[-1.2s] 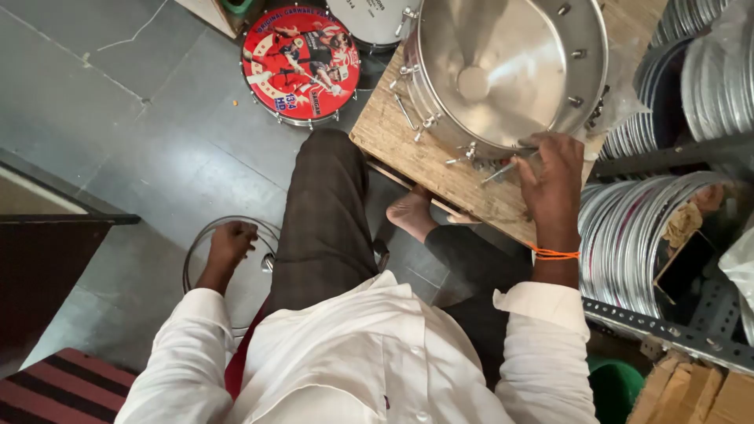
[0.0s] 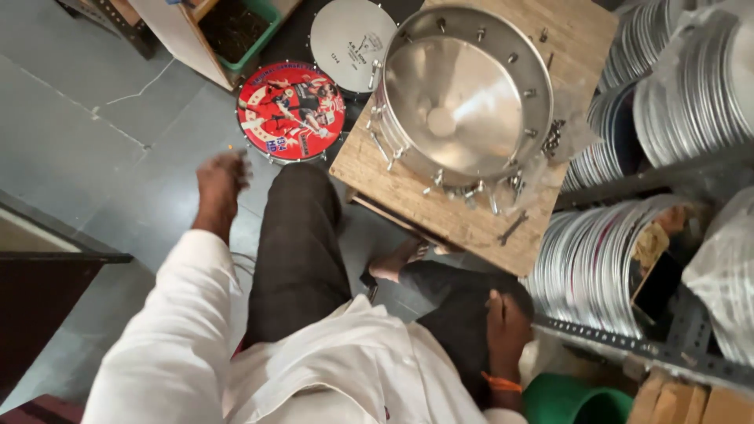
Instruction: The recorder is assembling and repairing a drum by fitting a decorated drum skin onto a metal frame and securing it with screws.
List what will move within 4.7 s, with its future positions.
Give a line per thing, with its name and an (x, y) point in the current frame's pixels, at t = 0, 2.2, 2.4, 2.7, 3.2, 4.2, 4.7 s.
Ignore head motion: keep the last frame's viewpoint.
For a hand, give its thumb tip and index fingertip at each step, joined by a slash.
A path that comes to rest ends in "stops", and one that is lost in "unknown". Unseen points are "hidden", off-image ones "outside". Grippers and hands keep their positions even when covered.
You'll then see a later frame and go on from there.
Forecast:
left hand: (237, 154)/(244, 153) outside unknown
right hand: (495, 293)/(492, 305) outside outside outside outside outside outside

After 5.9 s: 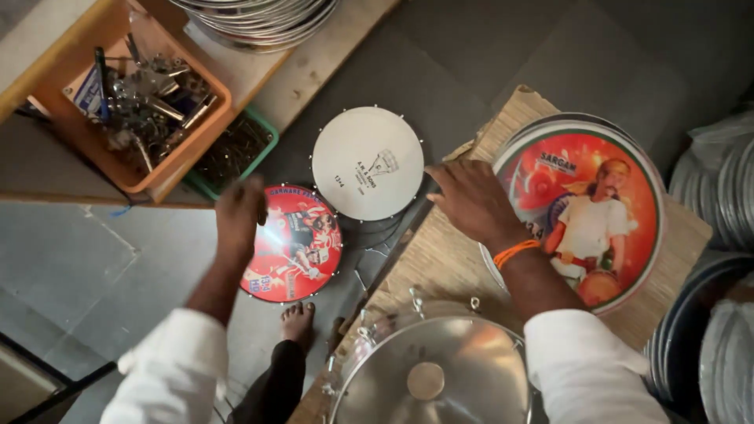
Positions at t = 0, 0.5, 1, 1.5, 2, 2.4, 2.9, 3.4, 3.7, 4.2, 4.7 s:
dark drum skin with roaring lion print: hidden hidden hidden (274, 35) (274, 59) (427, 127) (589, 211) (581, 212) (577, 211) outside outside
left hand: (258, 182)/(262, 197) (200, 35)/(199, 39) (216, 31)/(194, 30) (238, 74)/(246, 71) (241, 92)/(242, 80) (355, 187)/(353, 173) (495, 228)/(455, 234) (489, 206)/(466, 202) (483, 209)/(477, 185) (482, 198)/(477, 191) (487, 186)/(469, 162)
right hand: (437, 198)/(436, 169) (427, 229)/(433, 208) (411, 252)/(418, 223) (422, 242)/(431, 218) (432, 240)/(439, 215) (558, 208)/(553, 191) (627, 284)/(653, 271) (640, 295)/(666, 284) (611, 281)/(643, 273) outside outside

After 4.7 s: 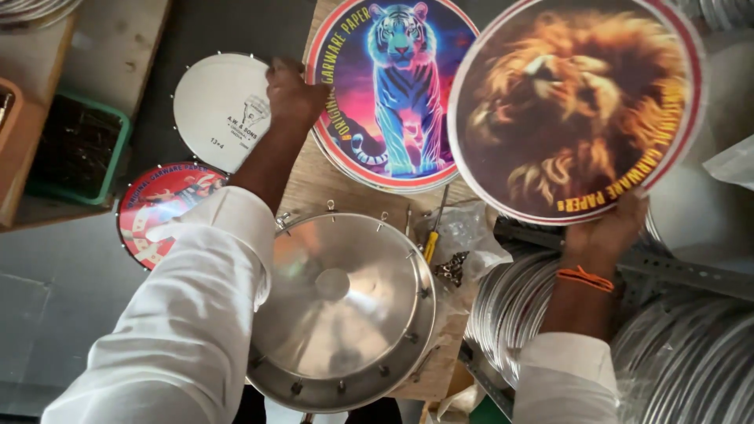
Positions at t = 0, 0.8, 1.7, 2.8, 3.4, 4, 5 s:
dark drum skin with roaring lion print: (575, 106) (500, 78) (584, 75) (627, 80) (488, 81) (412, 72) (566, 43)
drum skin with neon blue tiger print: (395, 88) (352, 69) hidden hidden hidden hidden hidden
white drum skin with rainbow lion print: hidden (384, 171) (391, 87) hidden hidden hidden hidden
drum skin with tiger and waves print: hidden hidden hidden (393, 82) (341, 72) (299, 43) hidden
left hand: (327, 86)/(301, 68) (288, 30)/(297, 22) (296, 79)/(292, 74) unknown
right hand: (634, 180)/(632, 157) (579, 131)/(551, 111) (634, 149)/(648, 116) (661, 131)/(653, 119) (530, 146)/(544, 124) (459, 124)/(469, 105) (612, 94)/(599, 62)

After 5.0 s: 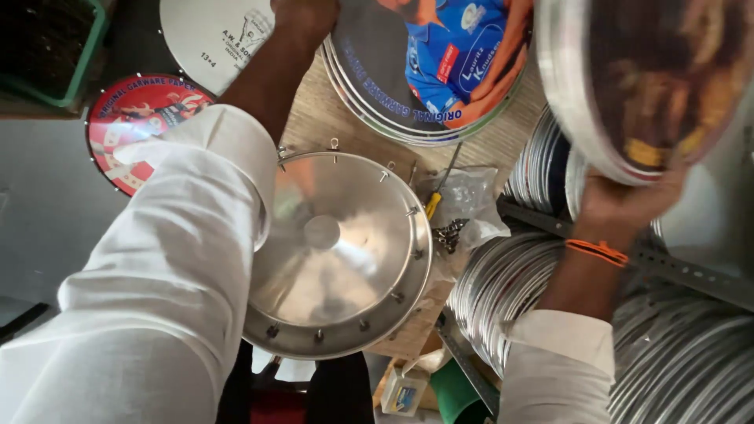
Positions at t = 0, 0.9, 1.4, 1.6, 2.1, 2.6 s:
dark drum skin with roaring lion print: (648, 71) (486, 53) (524, 59) (591, 63) (675, 107) (699, 147)
dark drum skin with cricketer print: hidden (375, 77) (427, 79) (475, 75) (568, 107) (625, 117)
blue drum skin with cricketer print: hidden (373, 102) (373, 102) (373, 102) (425, 66) (567, 15)
right hand: (683, 137)/(677, 99) (513, 124)/(511, 113) (566, 120)/(555, 96) (599, 130)/(595, 94) (714, 196)/(717, 151) (730, 221)/(728, 180)

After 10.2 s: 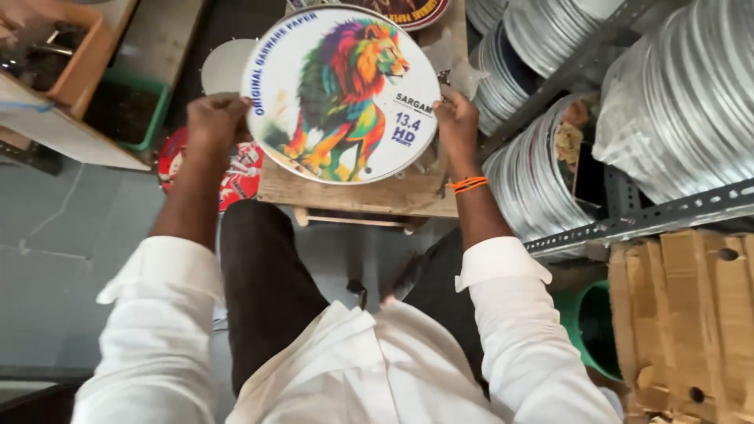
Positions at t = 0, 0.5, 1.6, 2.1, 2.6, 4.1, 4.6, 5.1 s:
thin dark metal hoop: hidden hidden hidden (212, 388) (200, 401) outside (304, 166) (377, 67)
left hand: (247, 101)/(250, 105) (253, 101)/(254, 107) (230, 99)/(239, 107) (220, 356)/(223, 355) (228, 375)/(232, 382) outside/(12, 336) outside/(40, 265) (230, 29)/(223, 39)
right hand: (432, 105)/(433, 90) (428, 102)/(432, 88) (442, 67)/(445, 54) unknown

